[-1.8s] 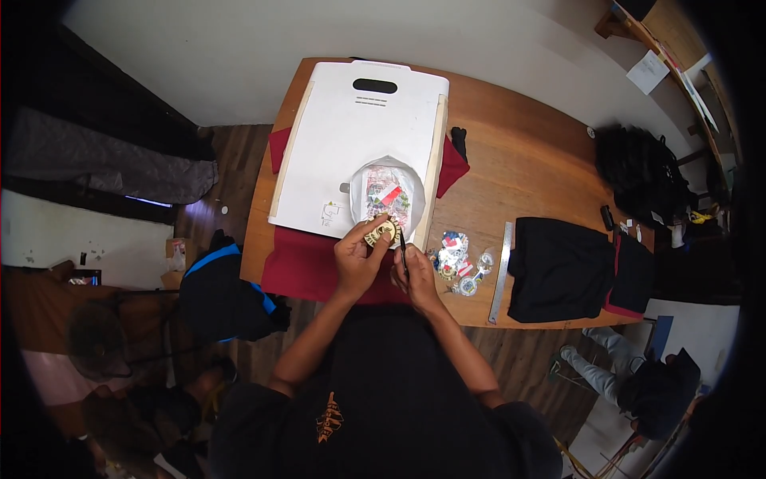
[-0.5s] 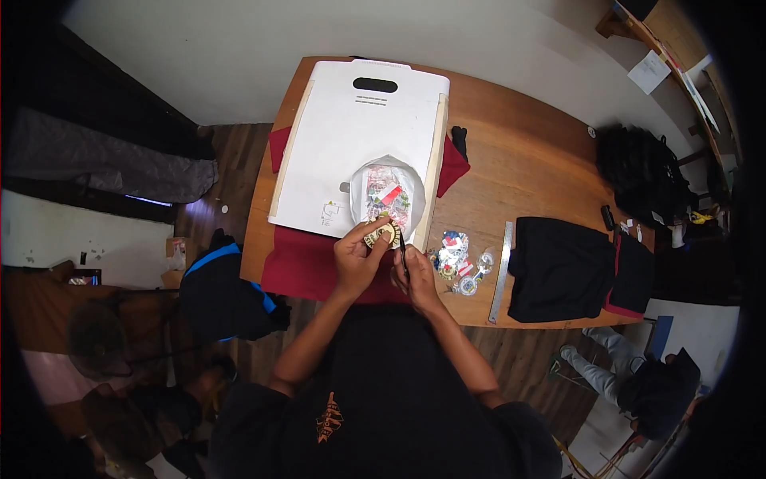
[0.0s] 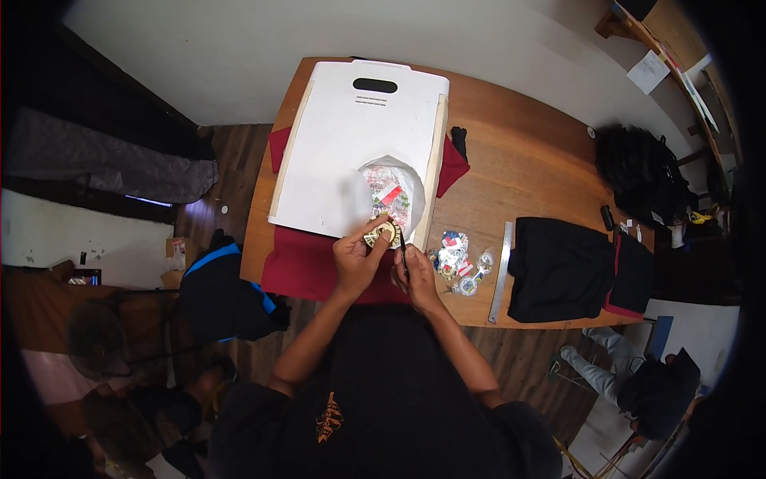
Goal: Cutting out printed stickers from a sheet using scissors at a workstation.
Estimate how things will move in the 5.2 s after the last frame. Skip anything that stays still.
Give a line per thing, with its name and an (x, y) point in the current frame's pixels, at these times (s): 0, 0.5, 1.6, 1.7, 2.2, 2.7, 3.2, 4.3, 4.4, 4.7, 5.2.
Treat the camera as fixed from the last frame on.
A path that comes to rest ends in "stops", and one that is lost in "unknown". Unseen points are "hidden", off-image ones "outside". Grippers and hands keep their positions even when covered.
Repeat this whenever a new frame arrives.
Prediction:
small black scissors: (403, 250) hidden hidden (395, 256) (397, 251) (412, 238) (419, 243) (401, 245) (399, 246) (389, 254) (388, 253)

